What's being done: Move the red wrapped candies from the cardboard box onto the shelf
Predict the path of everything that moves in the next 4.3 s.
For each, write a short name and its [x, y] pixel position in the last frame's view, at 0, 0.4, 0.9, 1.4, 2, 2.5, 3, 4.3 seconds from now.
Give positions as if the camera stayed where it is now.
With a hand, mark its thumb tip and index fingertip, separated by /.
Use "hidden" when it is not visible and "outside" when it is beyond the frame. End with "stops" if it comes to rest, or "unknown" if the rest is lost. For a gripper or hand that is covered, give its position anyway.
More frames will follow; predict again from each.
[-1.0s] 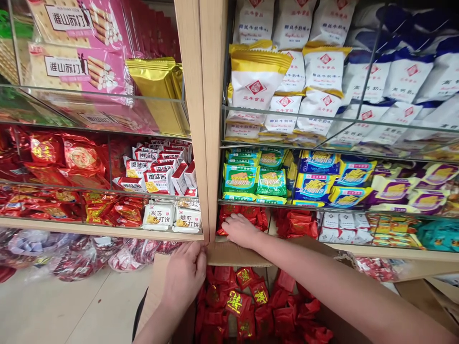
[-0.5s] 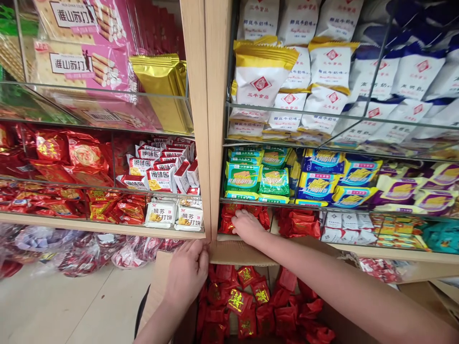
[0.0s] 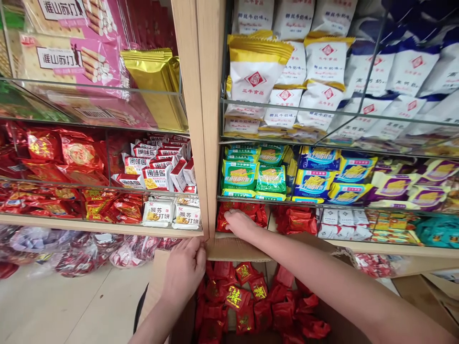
red candy packet with gold print: [237, 298] [237, 298] [237, 298] [237, 299] [242, 301] [280, 297] [254, 216] [281, 218]
left hand: [200, 247]/[205, 247] [200, 247]/[206, 245] [199, 248]/[206, 246] [200, 246]/[205, 244] [200, 245]/[204, 242] [281, 294]/[278, 276] [257, 213]/[257, 209] [285, 220]/[282, 222]
right hand: [228, 228]/[227, 221] [232, 227]/[230, 217] [236, 226]/[230, 215] [240, 326]/[228, 298] [252, 298]/[249, 287] [303, 292]/[287, 274] [298, 313]/[290, 314] [284, 227]/[288, 217]

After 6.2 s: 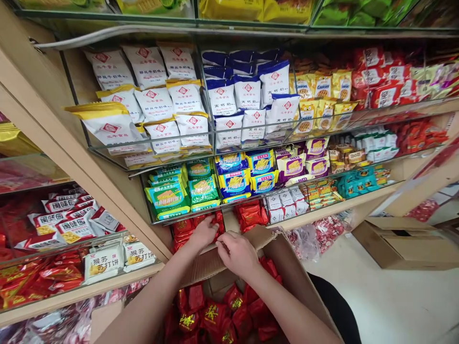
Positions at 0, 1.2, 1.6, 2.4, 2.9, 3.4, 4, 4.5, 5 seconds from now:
red candy packet with gold print: hidden hidden [201, 291] [203, 291] [204, 236] hidden hidden hidden hidden
left hand: [221, 222]/[220, 216] [231, 333]/[235, 313] [190, 285]/[199, 280] [200, 304]/[191, 267] [201, 236]/[201, 232] [217, 224]/[218, 227] [221, 232]/[219, 224] [218, 236]/[218, 215] [226, 211]/[214, 209]
right hand: [221, 243]/[219, 244] [222, 253]/[221, 256] [210, 268]/[207, 262] [216, 295]/[217, 272] [227, 251]/[225, 251] stops

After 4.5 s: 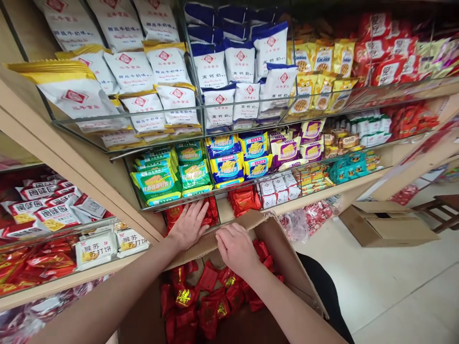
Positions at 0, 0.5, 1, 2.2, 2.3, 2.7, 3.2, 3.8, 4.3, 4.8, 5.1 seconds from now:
left hand: [210, 222]/[210, 202] [219, 198]/[207, 196] [204, 222]/[201, 203] [205, 219]/[198, 206] [204, 220]/[199, 207] [204, 217]/[202, 199] [209, 215]/[205, 198] [211, 212]/[208, 202] [203, 214]/[197, 199] [200, 208]/[205, 196] [200, 211]/[204, 197]

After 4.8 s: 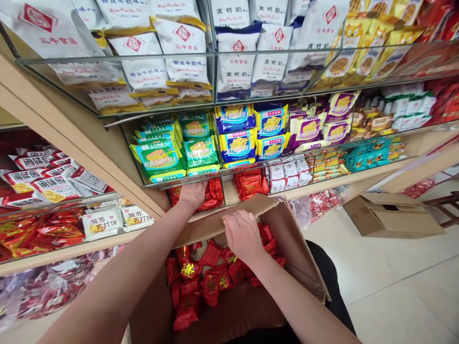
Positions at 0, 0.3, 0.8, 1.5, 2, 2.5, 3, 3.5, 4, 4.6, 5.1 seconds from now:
red candy packet with gold print: hidden hidden hidden hidden [214, 292] [216, 292] [215, 277] [192, 235] [175, 200] [181, 200] [176, 199]
left hand: [203, 188]/[208, 176] [203, 191]/[207, 177] [195, 242]/[206, 232] [214, 301]/[219, 280] [216, 296]/[212, 286] [208, 280]/[206, 304] [212, 286]/[213, 262] [183, 242]/[185, 227] [173, 202]/[171, 195] [171, 201]/[175, 197] [185, 222]/[182, 214]
right hand: [226, 223]/[224, 222] [226, 224]/[224, 223] [226, 223]/[224, 222] [227, 228]/[225, 227] [227, 248]/[221, 242] [225, 283]/[219, 282] [229, 269]/[221, 271] [224, 268]/[221, 256] [226, 285]/[225, 288] [228, 287]/[227, 290] [227, 295]/[224, 297]

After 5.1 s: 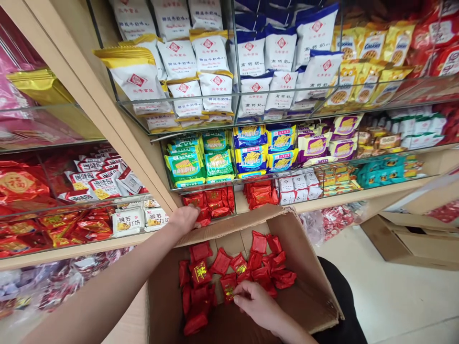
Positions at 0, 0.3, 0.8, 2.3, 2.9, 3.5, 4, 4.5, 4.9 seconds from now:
red candy packet with gold print: hidden hidden hidden [247, 273] [201, 200] hidden hidden hidden hidden
red candy packet with gold print: hidden hidden hidden hidden [250, 273] [237, 281] [209, 228] [209, 200] [211, 198]
left hand: [200, 224]/[197, 217] [193, 214]/[200, 211] [195, 215]/[200, 215] [231, 278]/[244, 268] [194, 205]/[200, 200] [190, 207]/[200, 195] [207, 229]/[214, 216] [210, 203]/[212, 195] [211, 201]/[212, 200]
right hand: [236, 297]/[234, 299] [238, 299]/[234, 299] [238, 303]/[234, 301] [238, 286]/[239, 252] [248, 275]/[249, 277] [239, 284]/[237, 281] [227, 272]/[226, 259] [227, 296]/[231, 297] [232, 289]/[234, 292]

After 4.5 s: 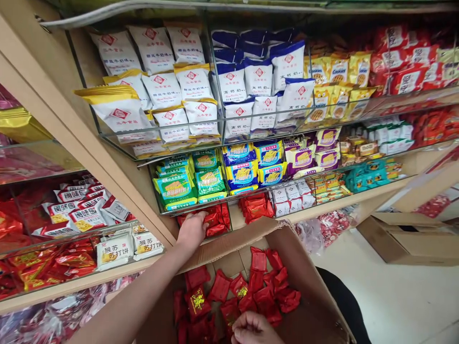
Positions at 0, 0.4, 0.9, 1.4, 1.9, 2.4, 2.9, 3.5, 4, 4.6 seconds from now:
left hand: [206, 223]/[208, 214] [208, 221]/[209, 219] [210, 225]/[211, 223] [210, 231]/[212, 231] [210, 235]/[213, 230] [214, 239]/[212, 232] [211, 235]/[211, 234] [205, 229]/[203, 231] [204, 216]/[204, 215] [203, 219]/[201, 214]
right hand: [231, 333]/[235, 333] [235, 324]/[238, 327] stops

